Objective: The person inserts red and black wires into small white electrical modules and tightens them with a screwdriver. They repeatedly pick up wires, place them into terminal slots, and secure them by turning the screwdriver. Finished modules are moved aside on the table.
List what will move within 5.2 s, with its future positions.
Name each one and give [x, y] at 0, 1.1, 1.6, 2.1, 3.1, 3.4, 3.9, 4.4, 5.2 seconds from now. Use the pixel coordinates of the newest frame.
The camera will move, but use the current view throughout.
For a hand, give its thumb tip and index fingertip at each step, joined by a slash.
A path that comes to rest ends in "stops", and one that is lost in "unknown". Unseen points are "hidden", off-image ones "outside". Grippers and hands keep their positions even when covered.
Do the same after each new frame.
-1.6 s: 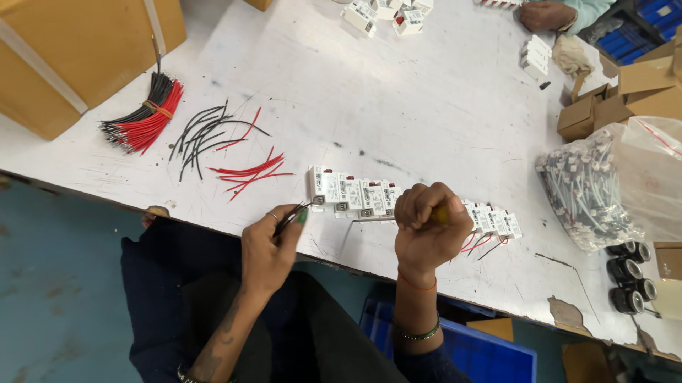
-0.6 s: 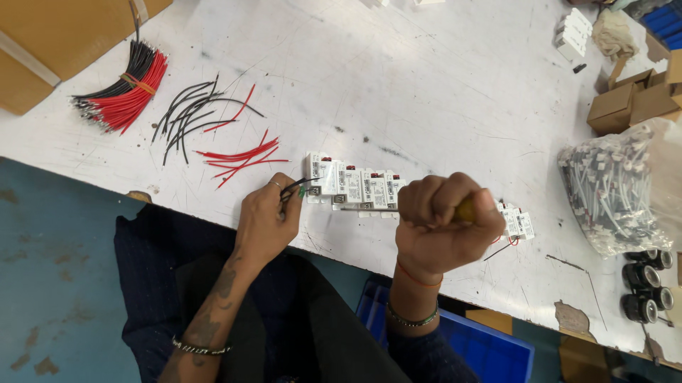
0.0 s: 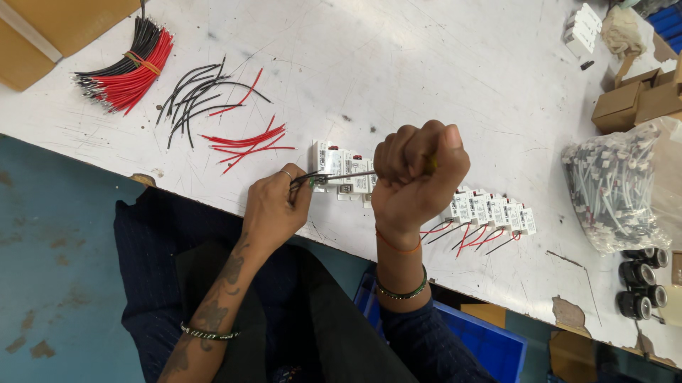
yellow-handled screwdriver: [382, 171] [373, 172] [365, 171] [356, 177] [415, 193] [407, 192] [400, 187] [397, 180] [405, 179]
short black wire: hidden hidden hidden [234, 174] [324, 192] [327, 191] [330, 190] [339, 183] [321, 192]
left hand: [308, 184]/[301, 186] [309, 185]/[305, 186] [309, 184]/[305, 184] [248, 178]/[245, 161] [334, 196]/[330, 194] [334, 194]/[328, 195] [335, 192]/[332, 194] [337, 188]/[336, 190] [304, 191]/[301, 175]
right hand: [455, 131]/[422, 171] [438, 137]/[414, 179] [423, 139]/[404, 179] [399, 142]/[385, 183] [489, 172]/[452, 203] [478, 167]/[443, 200] [465, 157]/[436, 191] [449, 148]/[430, 183] [466, 143]/[439, 180]

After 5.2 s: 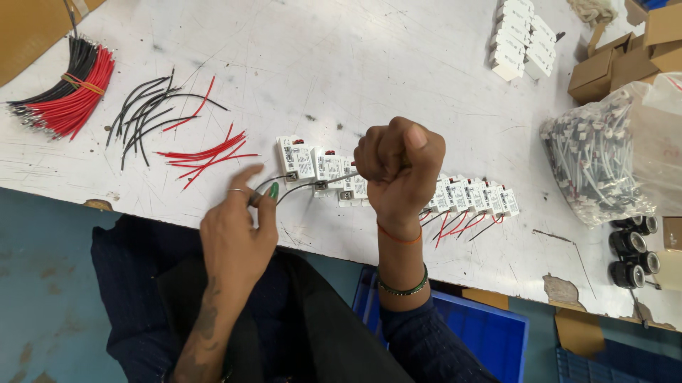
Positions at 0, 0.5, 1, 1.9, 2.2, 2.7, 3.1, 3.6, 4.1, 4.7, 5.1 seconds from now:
yellow-handled screwdriver: [364, 172] [407, 189] [409, 194] [400, 187] [399, 189] [395, 191] [438, 207] [440, 202] [433, 195] [427, 194] [429, 189]
short black wire: [256, 199] [323, 213] [326, 204] [332, 199] [338, 199] [320, 199] stops
short black wire: hidden hidden hidden hidden hidden [320, 208] [359, 210] [341, 211] stops
left hand: [272, 196]/[268, 179] [336, 209]/[333, 207] [335, 202]/[334, 197] [336, 199]/[336, 198] [334, 203]/[336, 193] [311, 215]/[313, 208] [358, 212]/[360, 205] [352, 207]/[352, 199] [350, 206]/[349, 198] [352, 205]/[351, 198] [355, 203]/[354, 197]
right hand: [419, 129]/[402, 170] [481, 164]/[446, 195] [481, 167]/[448, 200] [465, 153]/[438, 189] [460, 156]/[429, 192] [450, 160]/[425, 196] [510, 183]/[472, 215] [511, 178]/[473, 210] [505, 168]/[470, 201] [493, 168]/[459, 202] [498, 161]/[465, 197]

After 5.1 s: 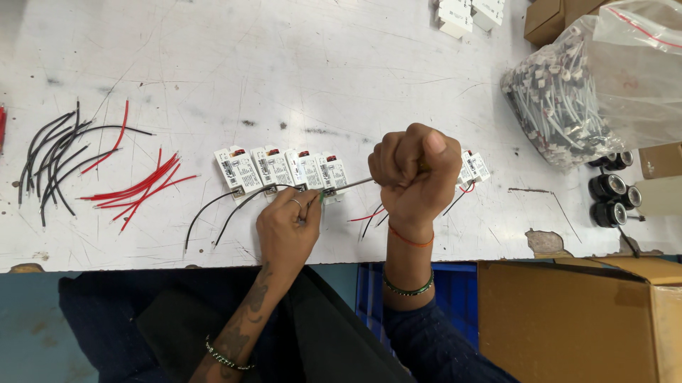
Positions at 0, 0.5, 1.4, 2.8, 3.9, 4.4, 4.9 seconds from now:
yellow-handled screwdriver: [377, 177] [370, 178] [435, 177] [414, 182] [389, 188] [380, 183] [374, 182]
short red wire: hidden hidden [136, 180] [264, 198] [305, 212] [302, 211] [308, 207]
left hand: [319, 199]/[316, 193] [319, 204]/[318, 192] [152, 177]/[140, 167] [282, 200]/[279, 191] [317, 203]/[315, 202] stops
right hand: [440, 134]/[418, 176] [421, 133]/[407, 174] [455, 150]/[439, 185] [432, 161]/[420, 195] [455, 155]/[430, 193] [440, 145]/[418, 184] [432, 145]/[412, 184]

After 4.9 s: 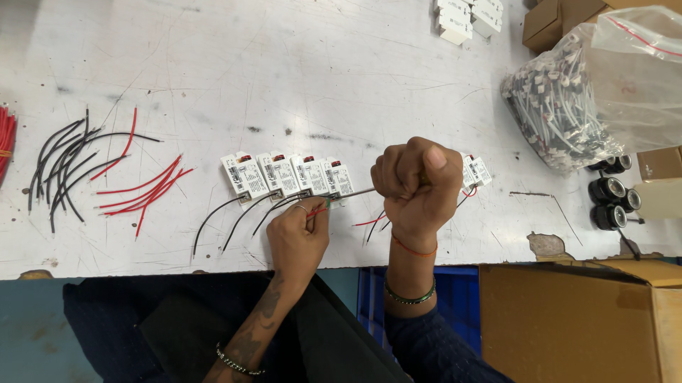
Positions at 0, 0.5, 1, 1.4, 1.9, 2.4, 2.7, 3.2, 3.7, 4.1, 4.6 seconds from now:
yellow-handled screwdriver: [382, 187] [372, 186] [360, 187] [376, 184] [365, 189] [358, 185] [359, 186] [357, 183] [358, 183] [352, 182] [347, 183]
left hand: [324, 206]/[322, 206] [322, 216]/[320, 211] [289, 212]/[287, 199] [287, 201]/[286, 195] [295, 201]/[290, 197] [293, 202]/[289, 198] [292, 202]/[289, 198] [295, 203]/[291, 197] [294, 203]/[291, 198] [298, 202]/[295, 195] [298, 203]/[297, 198]
right hand: [439, 151]/[419, 189] [410, 153]/[401, 190] [417, 147]/[399, 186] [456, 150]/[422, 188] [423, 152]/[401, 190] [417, 144]/[395, 184] [420, 148]/[397, 186] [416, 145]/[396, 184] [420, 146]/[398, 185] [409, 141]/[390, 182] [397, 143]/[382, 184]

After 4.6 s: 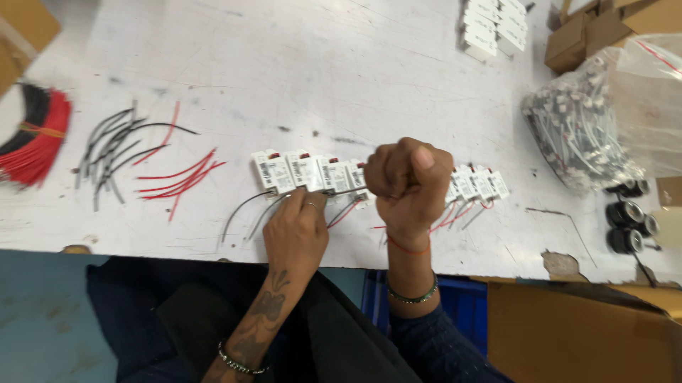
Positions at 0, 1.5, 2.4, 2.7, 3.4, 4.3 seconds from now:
yellow-handled screwdriver: [375, 186] [355, 180] [353, 181] [351, 183] [346, 178] [341, 179]
short red wire: hidden [288, 198] [291, 196] [294, 195] [296, 194] [267, 207]
left hand: [319, 204]/[319, 199] [286, 199]/[289, 189] [281, 203]/[287, 189] [284, 203]/[288, 189] [286, 209]/[290, 193] [205, 169]/[198, 165]
right hand: [428, 151]/[408, 190] [414, 139]/[392, 177] [408, 145]/[387, 182] [400, 146]/[383, 183] [402, 145]/[385, 185] [388, 141]/[376, 179]

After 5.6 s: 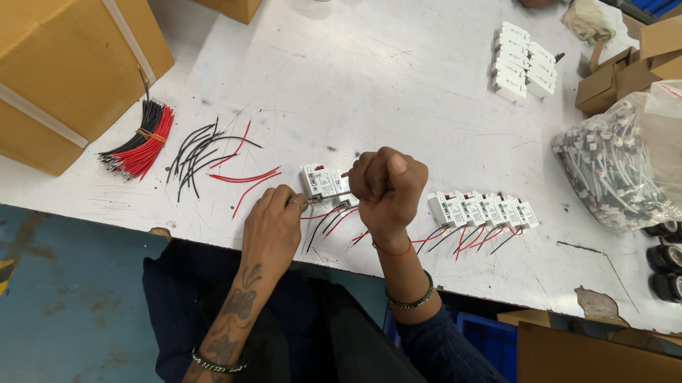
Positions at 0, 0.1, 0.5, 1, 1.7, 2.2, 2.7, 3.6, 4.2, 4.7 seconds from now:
yellow-handled screwdriver: [357, 190] [356, 190] [350, 189] [345, 189] [298, 143] [314, 143] stops
white electrical module: [317, 182] [317, 182] [317, 182] [317, 182] [317, 182] [317, 182] [319, 182] [404, 208] [409, 204] [413, 202]
white electrical module: [341, 186] [341, 186] [341, 186] [341, 186] [341, 186] [341, 186] [345, 188] [429, 213] [441, 220] [441, 208]
white electrical module: [369, 191] [369, 191] [369, 191] [369, 191] [369, 191] [369, 191] [369, 191] [450, 217] [462, 224] [460, 218]
white electrical module: hidden hidden [399, 200] [399, 200] [399, 200] [399, 200] [391, 197] [455, 217] [492, 228] [483, 220]
short red wire: [302, 202] [302, 202] [304, 201] [297, 199] [288, 196] stops
left hand: [297, 208]/[302, 201] [295, 208]/[302, 199] [297, 206]/[303, 197] [302, 209]/[307, 199] [259, 202]/[249, 181] [257, 201]/[252, 184] [307, 195]/[300, 175] [391, 259]/[391, 214] [358, 219]/[359, 194] [364, 222]/[371, 213]
right hand: [398, 159]/[385, 193] [394, 157]/[384, 191] [382, 155]/[376, 191] [369, 157]/[367, 193] [245, 167]/[261, 159] [397, 181]/[406, 166] [355, 206]/[390, 171] [418, 227]/[443, 199] [381, 212]/[385, 191] [400, 208]/[399, 184]

